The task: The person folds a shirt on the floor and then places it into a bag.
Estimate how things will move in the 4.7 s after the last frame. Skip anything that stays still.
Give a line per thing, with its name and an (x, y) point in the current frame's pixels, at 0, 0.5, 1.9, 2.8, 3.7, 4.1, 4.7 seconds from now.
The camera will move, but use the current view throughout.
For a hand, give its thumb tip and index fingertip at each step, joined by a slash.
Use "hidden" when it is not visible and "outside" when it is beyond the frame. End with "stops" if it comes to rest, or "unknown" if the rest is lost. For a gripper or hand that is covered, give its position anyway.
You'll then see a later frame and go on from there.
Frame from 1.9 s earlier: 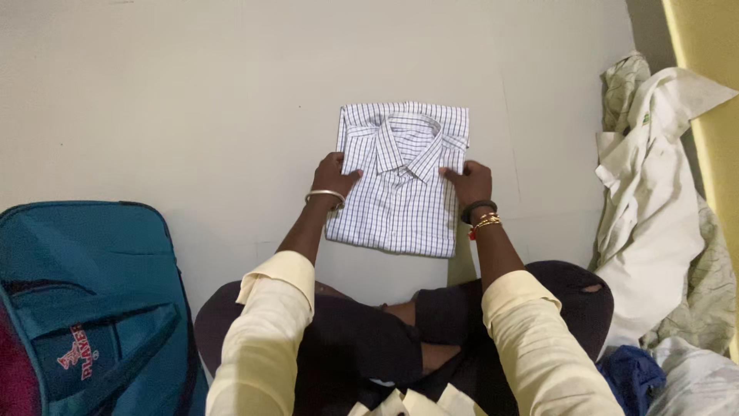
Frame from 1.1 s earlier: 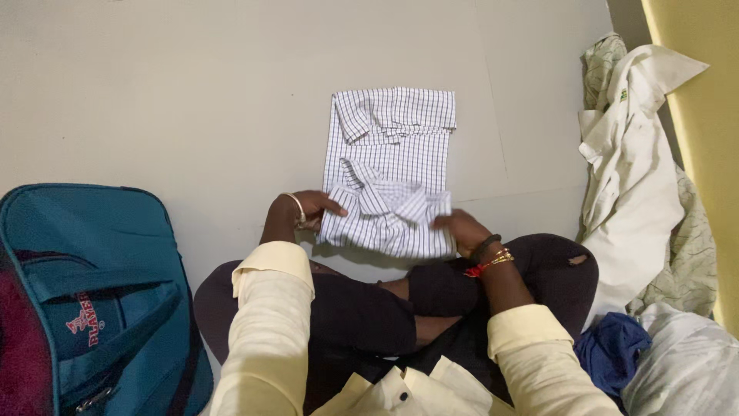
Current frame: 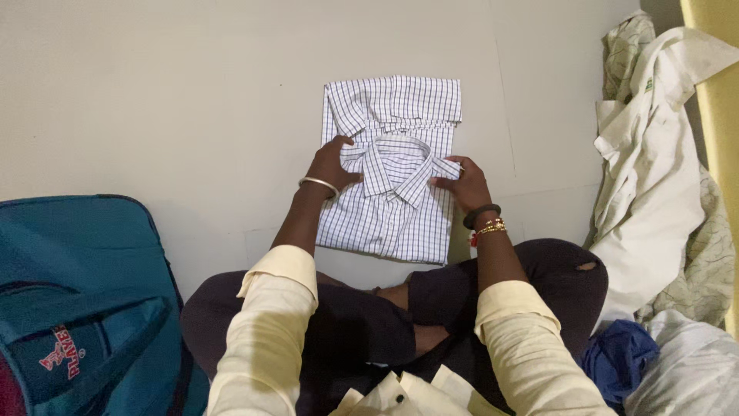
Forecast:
white checked shirt: (389, 176) (387, 201) (380, 221) (380, 238) (387, 233) (395, 263) (391, 257)
left hand: (359, 178)/(347, 145) (323, 305)/(351, 283) (320, 175)/(298, 173) (374, 191)/(381, 180) (364, 223)/(349, 205) (357, 384)/(376, 310) (354, 352)/(376, 322)
right hand: (432, 181)/(444, 164) (479, 320)/(453, 299) (441, 177)/(460, 163) (409, 191)/(411, 175) (415, 206)/(432, 196) (448, 383)/(432, 305) (482, 365)/(428, 339)

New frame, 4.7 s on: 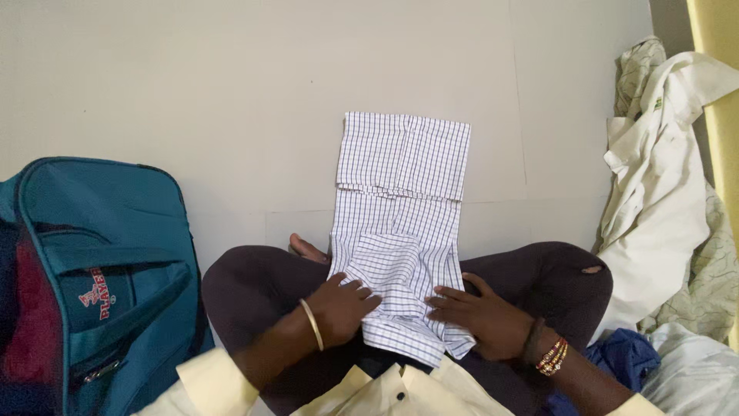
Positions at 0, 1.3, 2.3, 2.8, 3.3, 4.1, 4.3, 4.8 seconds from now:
white checked shirt: (398, 233) (398, 160) (399, 162) (399, 163) (412, 151) (407, 151) (378, 167) (103, 301)
teal duffel bag: (92, 287) (92, 287) (92, 287) (92, 287) (92, 287) (92, 287) (85, 298) (126, 307)
left hand: (357, 319)/(380, 294) (348, 141)/(342, 153) (383, 167)/(345, 142) (357, 196)/(345, 197) (409, 195)/(409, 187) (88, 355)/(0, 380) (130, 374)/(109, 367) (236, 331)/(220, 324)
right hand: (478, 341)/(428, 313) (456, 132)/(457, 140) (399, 171)/(433, 138) (426, 189)/(444, 191) (419, 165)/(418, 187) (405, 170)/(422, 178) (392, 170)/(394, 176) (157, 287)/(168, 289)

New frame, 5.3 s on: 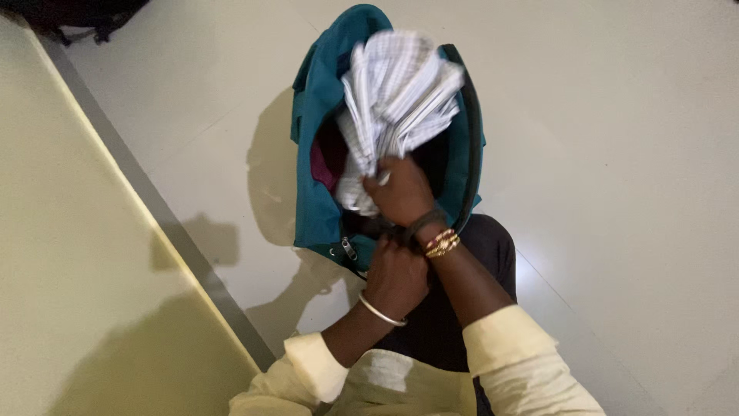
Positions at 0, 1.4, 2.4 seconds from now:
white checked shirt: (390, 113) (388, 136) (375, 123)
teal duffel bag: (387, 144) (405, 139) (373, 131)
left hand: (423, 263)/(423, 250) (426, 182)/(435, 147) (387, 163)/(379, 118)
right hand: (362, 177)/(377, 178) (455, 134)/(482, 98) (507, 130)/(512, 134)

